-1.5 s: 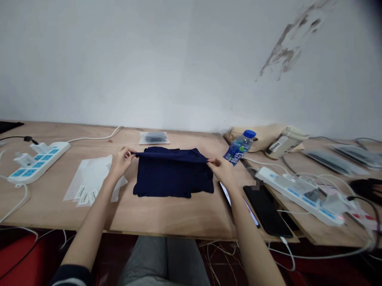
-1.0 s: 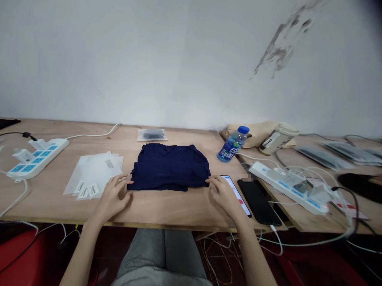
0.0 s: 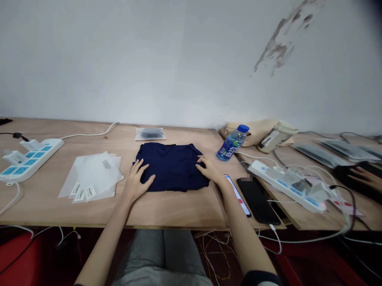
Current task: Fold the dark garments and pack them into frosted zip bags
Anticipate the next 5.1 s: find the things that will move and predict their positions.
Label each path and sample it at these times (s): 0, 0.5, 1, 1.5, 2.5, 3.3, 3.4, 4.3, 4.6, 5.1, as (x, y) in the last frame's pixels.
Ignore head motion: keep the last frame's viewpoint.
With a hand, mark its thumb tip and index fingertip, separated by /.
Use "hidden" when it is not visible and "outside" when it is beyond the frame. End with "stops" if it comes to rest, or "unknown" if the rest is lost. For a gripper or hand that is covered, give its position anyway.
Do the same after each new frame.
navy blue garment: (171, 177) (163, 177) (161, 178) (162, 177) (162, 175) (158, 176) (158, 176) (171, 186) stops
frosted zip bag: (99, 176) (99, 176) (99, 176) (99, 176) (99, 176) (100, 174) (101, 174) (132, 162) stops
left hand: (152, 176)/(149, 164) (134, 166)/(138, 165) (133, 166)/(138, 166) (133, 166)/(137, 166) (150, 175)/(156, 166) (126, 173)/(118, 168) (125, 174)/(112, 171) (127, 178)/(128, 178) (128, 181)/(130, 182) (132, 176)/(131, 176)
right hand: (198, 165)/(196, 163) (166, 160)/(168, 160) (171, 168)/(177, 170) (179, 168)/(181, 166) (163, 183)/(159, 174) (163, 171)/(168, 169) (162, 171)/(168, 168) (171, 180)/(174, 175) (172, 178)/(174, 169) (170, 179)/(173, 168)

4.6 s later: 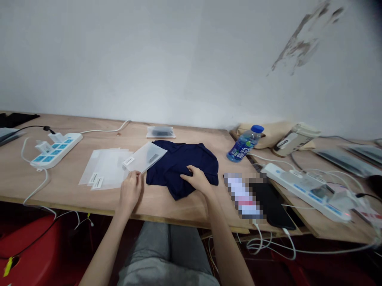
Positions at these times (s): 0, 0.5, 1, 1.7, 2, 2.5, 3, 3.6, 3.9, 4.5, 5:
navy blue garment: (180, 182) (179, 182) (184, 194) (177, 187) (177, 185) (180, 186) (183, 185) (180, 181) (179, 181) (181, 180) (178, 177)
frosted zip bag: (145, 158) (145, 157) (165, 149) (186, 164) (181, 161) (182, 163) (181, 162) (178, 160) stops
left hand: (141, 175)/(142, 176) (144, 171)/(143, 171) (149, 159)/(149, 157) (163, 176)/(178, 170) (168, 177)/(178, 172) (172, 174)/(175, 172) (172, 173)/(175, 173) (171, 171)/(174, 172) (172, 192)/(175, 172) (168, 178)/(175, 171) (163, 177)/(172, 171)
right hand: (182, 175)/(184, 167) (180, 176)/(183, 166) (186, 185)/(183, 177) (188, 181)/(178, 177) (186, 178)/(182, 176) (187, 179)/(181, 175) (192, 176)/(193, 175) (191, 171)/(192, 167) (191, 184)/(190, 170) (194, 179)/(191, 174) (192, 178)/(187, 167)

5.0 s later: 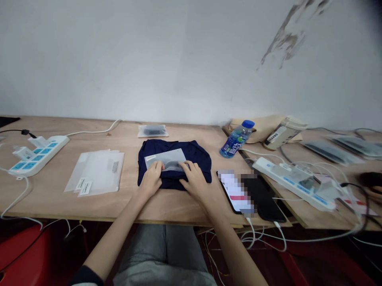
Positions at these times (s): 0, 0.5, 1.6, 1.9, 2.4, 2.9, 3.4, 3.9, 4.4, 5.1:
navy blue garment: (171, 177) (172, 175) (172, 174) (171, 174) (170, 174) (174, 173) (173, 173) (176, 170) (192, 133) (179, 128)
frosted zip bag: (167, 160) (169, 163) (170, 169) (170, 169) (169, 170) (172, 170) (172, 172) (174, 170) (194, 131) (179, 128)
left hand: (155, 177)/(164, 171) (157, 175)/(164, 171) (160, 171)/(166, 171) (160, 173)/(164, 172) (145, 179)/(146, 184) (155, 183)/(155, 188) (150, 185)/(151, 190) (151, 187)/(152, 194) (149, 185)/(149, 193) (148, 185)/(149, 192)
right hand: (184, 177)/(179, 166) (188, 175)/(182, 170) (187, 174)/(181, 171) (180, 180)/(181, 175) (177, 188)/(176, 189) (158, 183)/(157, 190) (194, 175)/(194, 182) (181, 173)/(181, 176) (198, 125)/(197, 127) unknown

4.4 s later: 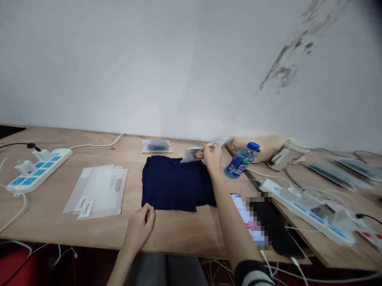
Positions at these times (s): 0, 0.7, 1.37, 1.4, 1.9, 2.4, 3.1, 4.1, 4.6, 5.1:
navy blue garment: (198, 153) (184, 146) stops
frosted zip bag: (200, 152) (183, 146) stops
navy blue garment: (171, 185) (171, 185) (173, 184) (173, 183) (176, 182) (188, 200) (186, 197) (174, 196) (182, 193) (178, 194)
left hand: (153, 208)/(152, 216) (152, 208)/(152, 215) (156, 160)/(158, 157) (156, 159)/(158, 157) (151, 153)/(152, 152) (139, 207)/(141, 203) (155, 186)/(153, 176) (142, 179)/(147, 178) (139, 178)/(146, 178) (142, 179)/(148, 182)

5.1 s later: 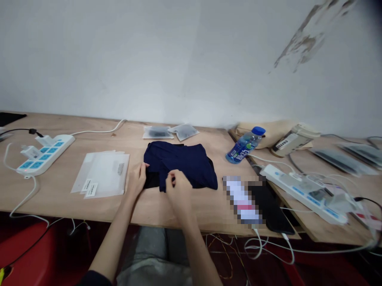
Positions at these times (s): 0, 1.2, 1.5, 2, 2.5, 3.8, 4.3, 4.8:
navy blue garment: (177, 176) (175, 173) (176, 174) (177, 186) (179, 198) (177, 189) (182, 190) (180, 187)
frosted zip bag: (107, 175) (107, 175) (108, 170) (112, 165) (170, 156) (178, 164) stops
left hand: (144, 164)/(150, 166) (151, 180)/(147, 179) (128, 177)/(118, 176) (117, 176)/(116, 174) (155, 160)/(161, 159) (170, 176)/(174, 172) (172, 176)/(178, 172) (172, 173)/(171, 175)
right hand: (172, 175)/(168, 177) (177, 182)/(172, 181) (181, 173)/(186, 174) unknown

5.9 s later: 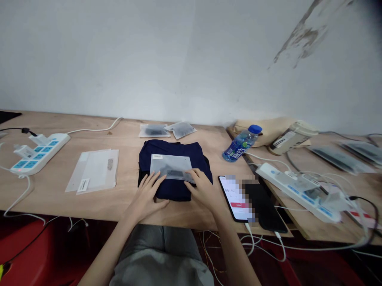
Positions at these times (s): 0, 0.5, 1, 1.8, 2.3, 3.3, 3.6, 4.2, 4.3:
navy blue garment: (174, 186) (172, 182) (173, 180) (172, 176) stops
left hand: (166, 199)/(167, 176) (160, 191)/(165, 183) (156, 181)/(163, 175) (160, 181)/(166, 167) (158, 175)/(164, 167) (154, 184)/(151, 193) (156, 186)/(154, 193) (153, 185)/(152, 190) (153, 185)/(152, 190)
right hand: (188, 181)/(185, 173) (187, 192)/(180, 177) (188, 183)/(183, 174) (183, 184)/(182, 178) (182, 179)/(181, 176) (159, 194)/(159, 196) (156, 185)/(156, 192) (178, 177)/(179, 184) (178, 178)/(181, 181)

